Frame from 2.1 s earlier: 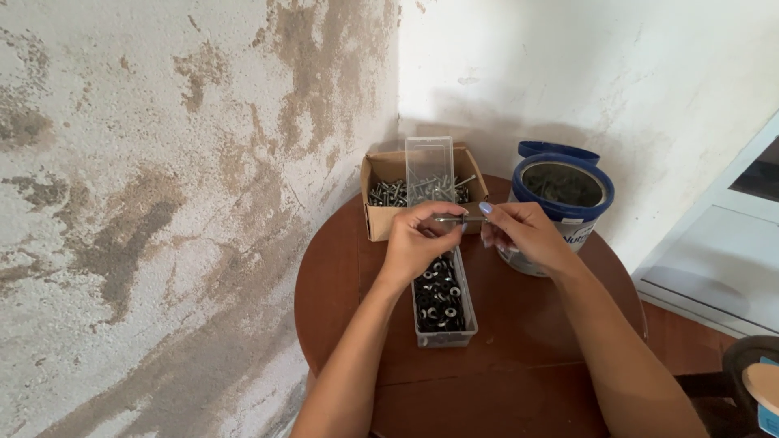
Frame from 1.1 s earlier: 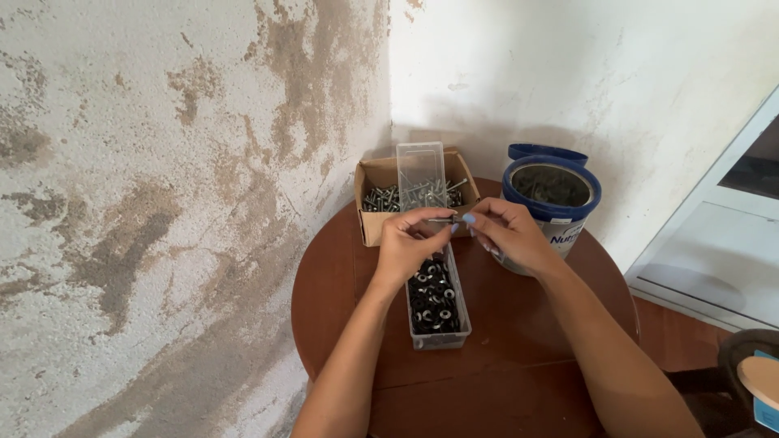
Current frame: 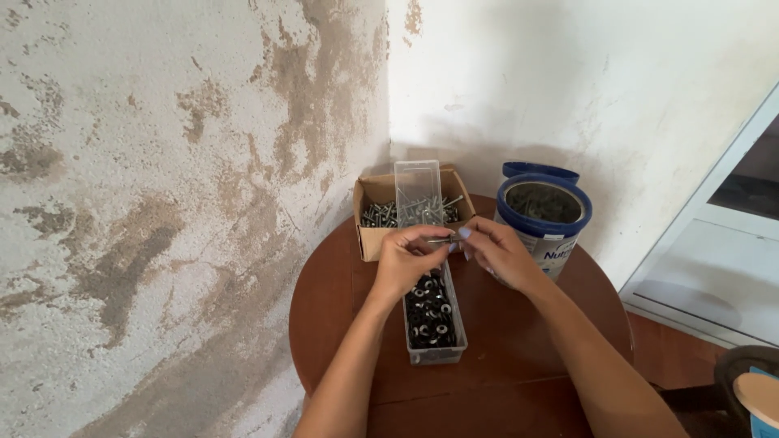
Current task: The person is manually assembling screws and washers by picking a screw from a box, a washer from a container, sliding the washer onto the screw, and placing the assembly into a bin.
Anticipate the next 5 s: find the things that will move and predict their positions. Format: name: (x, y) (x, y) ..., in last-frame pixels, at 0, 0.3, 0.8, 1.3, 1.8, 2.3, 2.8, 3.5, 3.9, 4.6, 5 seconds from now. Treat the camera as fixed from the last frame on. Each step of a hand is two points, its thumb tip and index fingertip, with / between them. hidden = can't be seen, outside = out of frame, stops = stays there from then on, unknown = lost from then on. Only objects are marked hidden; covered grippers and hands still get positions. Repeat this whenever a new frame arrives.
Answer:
right hand: (463, 227)/(459, 243) (467, 227)/(469, 254) (469, 224)/(462, 244) (466, 235)/(463, 229) (469, 225)/(464, 234) (465, 236)/(463, 224) (470, 225)/(465, 242) (471, 230)/(469, 232) (472, 222)/(468, 248) (460, 228)/(463, 254) (460, 236)/(461, 235)

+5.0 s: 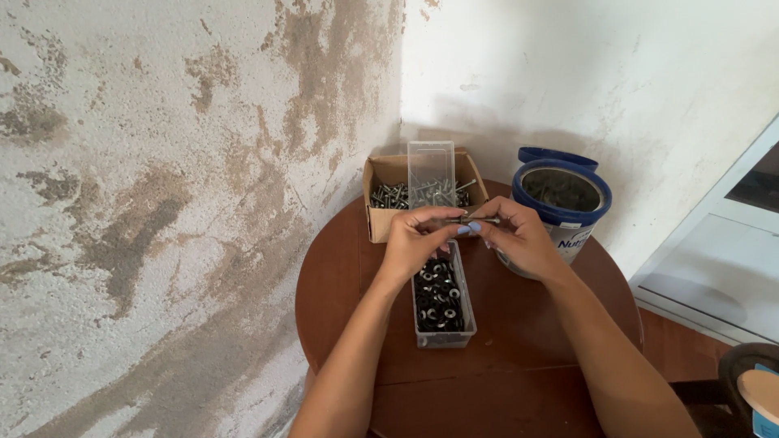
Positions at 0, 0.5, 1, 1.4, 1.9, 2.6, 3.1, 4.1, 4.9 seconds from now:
right hand: (472, 220)/(474, 219) (487, 206)/(484, 234) (491, 203)/(488, 236) (482, 220)/(472, 225) (474, 213)/(472, 228) (475, 209)/(475, 229) (474, 214)/(472, 223) stops

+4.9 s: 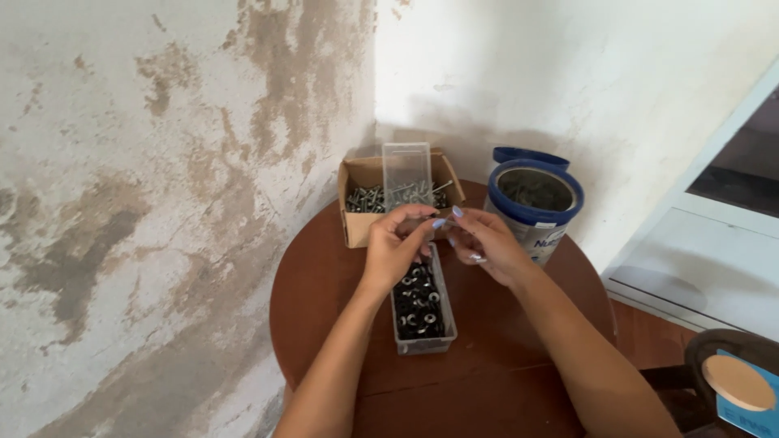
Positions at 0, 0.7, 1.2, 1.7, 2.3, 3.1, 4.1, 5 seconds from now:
long silver screw: (448, 219) (455, 216) (448, 220) (452, 206) (532, 188) (570, 178) hidden hidden
small black washer: (436, 218) (430, 216) (433, 217) (419, 216) hidden hidden hidden hidden
left hand: (436, 222)/(432, 211) (433, 220)/(426, 214) (436, 224)/(431, 214) (422, 219)/(414, 214) (413, 243)/(419, 232) (419, 277)/(425, 261) (430, 285)/(421, 293) (433, 291)/(417, 291)
right hand: (453, 210)/(447, 221) (450, 216)/(450, 215) (454, 205)/(457, 233) (460, 212)/(463, 205) (526, 185)/(531, 172) (551, 178)/(564, 177) (360, 167)/(361, 144) (511, 213)/(497, 197)

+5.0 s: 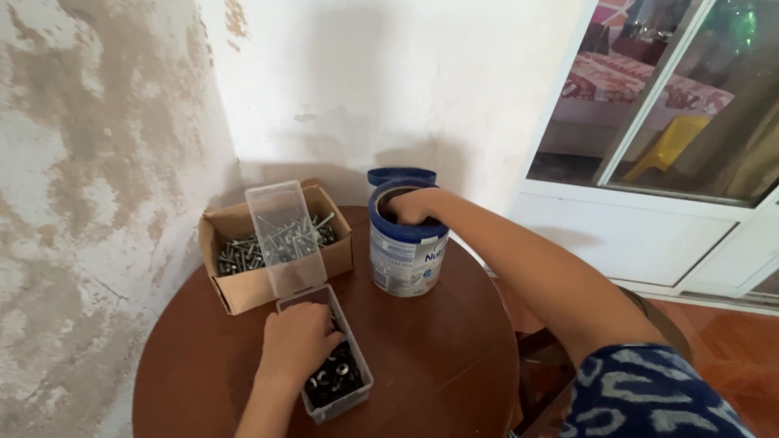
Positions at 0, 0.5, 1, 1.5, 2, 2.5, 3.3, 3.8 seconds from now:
long silver screw: hidden hidden hidden (323, 235) (327, 259) (324, 262) (330, 267) (325, 263)
left hand: (338, 335)/(320, 340) (336, 334)/(319, 344) (331, 323)/(320, 322) (315, 261)/(337, 271) (301, 261)/(314, 285) (295, 258)/(308, 289) (306, 262)/(317, 291) (298, 258)/(312, 288)
right hand: (396, 232)/(380, 219) (385, 237)/(384, 232) (386, 220)/(399, 218) (334, 225)/(329, 212) (337, 266)/(329, 232) (340, 254)/(334, 267) (344, 250)/(348, 282) (343, 271)/(342, 250)

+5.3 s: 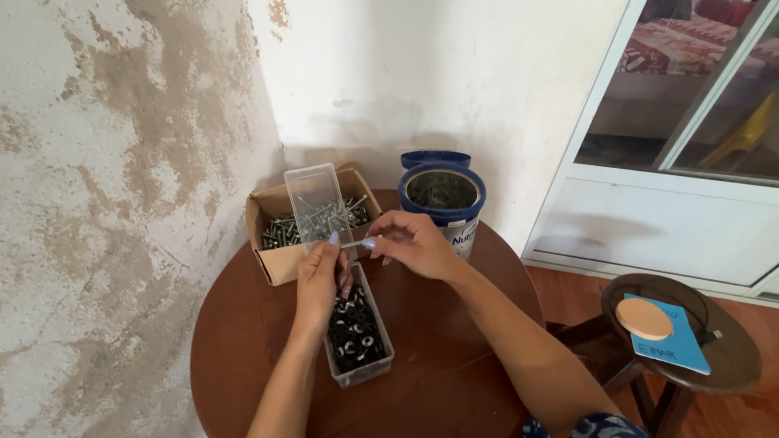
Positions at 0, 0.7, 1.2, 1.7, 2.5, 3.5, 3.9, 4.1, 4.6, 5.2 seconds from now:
right hand: (367, 243)/(369, 234) (367, 242)/(366, 232) (364, 251)/(362, 226) (365, 238)/(365, 255) (362, 236)/(365, 260) (360, 249)/(363, 234) (369, 233)/(367, 246) (361, 252)/(356, 229) (362, 234)/(368, 266) (362, 238)/(371, 268)

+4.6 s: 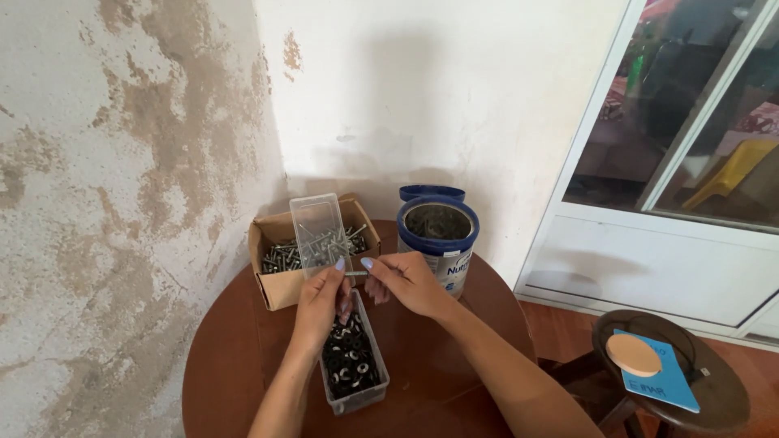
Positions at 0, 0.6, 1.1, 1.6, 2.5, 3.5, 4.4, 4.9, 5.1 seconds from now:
left hand: (341, 264)/(350, 293) (345, 267)/(351, 295) (342, 267)/(348, 293) (347, 265)/(358, 274) (365, 284)/(361, 267) (361, 276)/(355, 263) (366, 279)/(361, 260) stops
right hand: (364, 261)/(368, 292) (364, 265)/(371, 294) (362, 274)/(363, 276) (376, 249)/(384, 280) (372, 258)/(384, 285) (369, 267)/(370, 274) (365, 262)/(374, 288) (369, 267)/(369, 272) (366, 261)/(371, 290)

